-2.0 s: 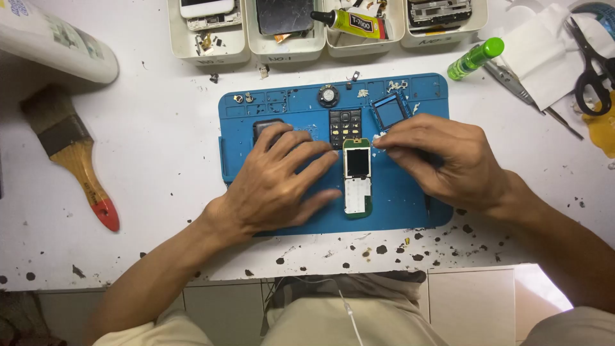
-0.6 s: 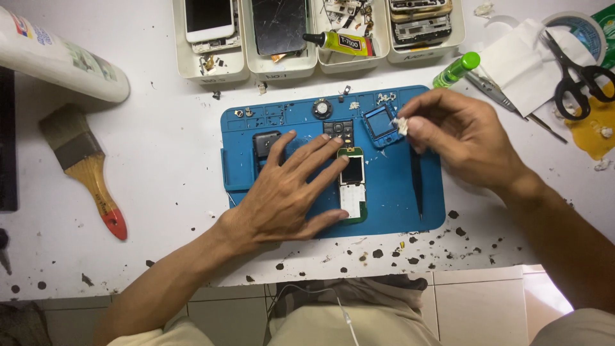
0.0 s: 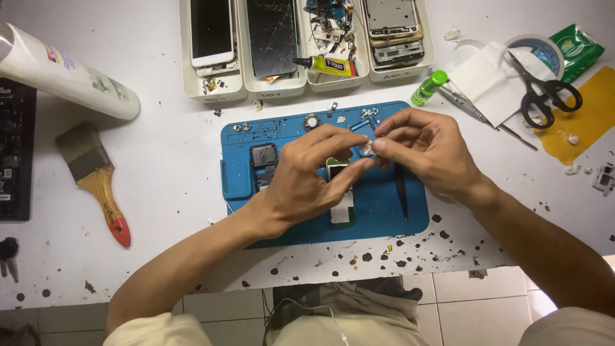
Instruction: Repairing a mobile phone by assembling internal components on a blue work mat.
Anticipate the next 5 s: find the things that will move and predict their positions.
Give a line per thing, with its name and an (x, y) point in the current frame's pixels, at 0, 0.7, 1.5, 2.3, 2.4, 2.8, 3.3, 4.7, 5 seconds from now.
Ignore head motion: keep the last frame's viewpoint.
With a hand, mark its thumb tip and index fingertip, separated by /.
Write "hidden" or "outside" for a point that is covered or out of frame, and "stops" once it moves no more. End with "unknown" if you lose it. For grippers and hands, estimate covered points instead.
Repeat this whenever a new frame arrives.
small white tissue wad: (368, 148) (375, 142) hidden (462, 56) (461, 59) hidden hidden (488, 49) (454, 73)
small green bottle with flip cap: (429, 87) (429, 87) (429, 87) (429, 87) (425, 95) (424, 95) (451, 93) (443, 82) (419, 91)
left hand: (369, 158)/(372, 141) (369, 145)/(380, 134) (416, 83)/(427, 58) (433, 91)/(433, 91) (429, 93)/(436, 84) (438, 90)/(435, 81) (466, 93)/(455, 85) (444, 91)/(441, 61) (421, 98)/(421, 62)
right hand: (376, 145)/(374, 130) (384, 139)/(375, 130) (508, 31)/(494, 46) (469, 56)/(454, 63) (466, 58)/(453, 70) (461, 64)/(444, 69) (481, 61)/(454, 61) (503, 45)/(473, 45) (456, 81)/(448, 53)

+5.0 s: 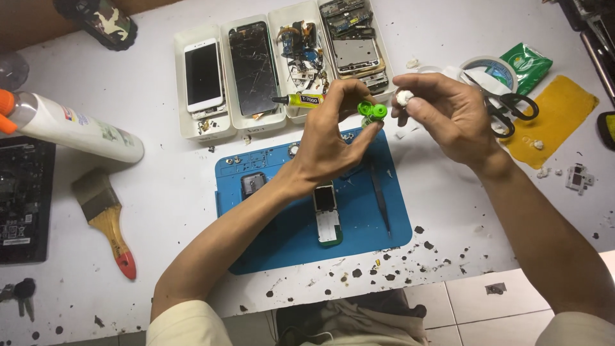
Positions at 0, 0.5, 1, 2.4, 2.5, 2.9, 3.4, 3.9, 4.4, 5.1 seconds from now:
small white tissue wad: (404, 97) (383, 113) hidden (440, 62) (440, 61) (441, 63) (445, 64) (433, 82) (316, 213) (309, 215)
small green bottle with flip cap: (373, 115) (360, 118) (381, 102) (405, 95) (404, 96) (395, 113) stops
left hand: (377, 121)/(369, 92) (370, 124)/(367, 97) (368, 112)/(381, 96) (405, 103)/(420, 82) (406, 103)/(417, 85) (405, 113)/(412, 104) (397, 115)/(407, 90) (335, 138)/(312, 143) (319, 244)/(308, 186) (318, 243)/(308, 188)
right hand: (406, 103)/(396, 81) (387, 116)/(385, 106) (388, 108)/(386, 100) (446, 66)/(439, 58) (447, 64)/(439, 57) (448, 64)/(438, 59) (451, 67)/(444, 58) (445, 80)/(433, 76) (321, 222)/(314, 207) (317, 224)/(311, 218)

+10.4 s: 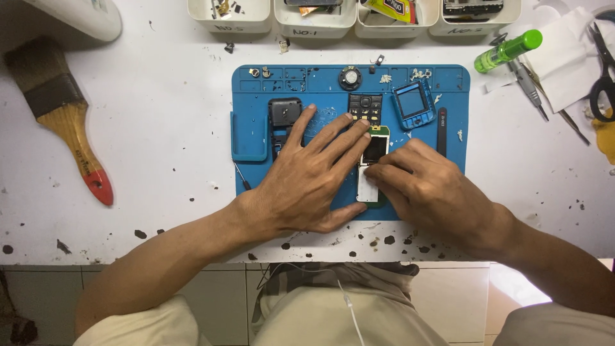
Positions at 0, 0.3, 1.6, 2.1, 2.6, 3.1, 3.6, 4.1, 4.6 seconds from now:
right hand: (371, 180)/(368, 174) (368, 179)/(368, 173) (375, 181)/(372, 173) (370, 180)/(369, 174) (368, 174)/(363, 163) (364, 174)/(367, 169) (364, 183)/(365, 178) (364, 176)/(368, 169) (388, 196)/(383, 185)

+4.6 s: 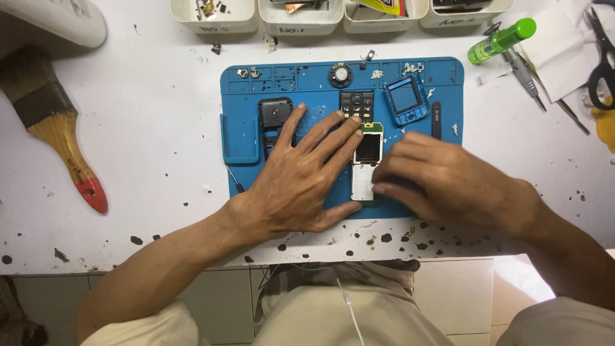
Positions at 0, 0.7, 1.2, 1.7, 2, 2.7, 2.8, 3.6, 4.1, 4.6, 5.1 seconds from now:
small white tissue wad: (374, 186) (370, 174) (364, 171) (379, 176) (365, 179) hidden hidden hidden hidden hidden hidden
right hand: (381, 194)/(376, 183) (369, 180)/(372, 165) (369, 179)/(363, 162) (381, 184)/(378, 163) (366, 185)/(366, 174) (359, 201)/(357, 192) (361, 196)/(356, 185) (358, 195)/(357, 189) (363, 197)/(355, 190) (361, 191)/(357, 184) (365, 194)/(363, 185)

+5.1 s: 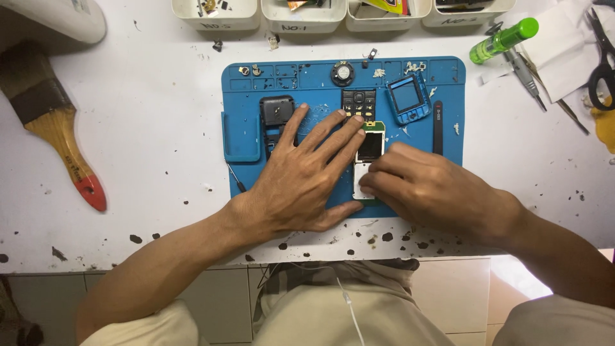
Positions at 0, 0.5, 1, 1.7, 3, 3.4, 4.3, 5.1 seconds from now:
small white tissue wad: hidden hidden hidden hidden hidden hidden (394, 157) (371, 185)
right hand: (367, 193)/(365, 184) (362, 177)/(364, 169) (357, 170)/(359, 166) (362, 184)/(363, 176) (374, 188)/(364, 180) (374, 189)/(370, 179) (400, 163)/(400, 151) (375, 189)/(369, 180)

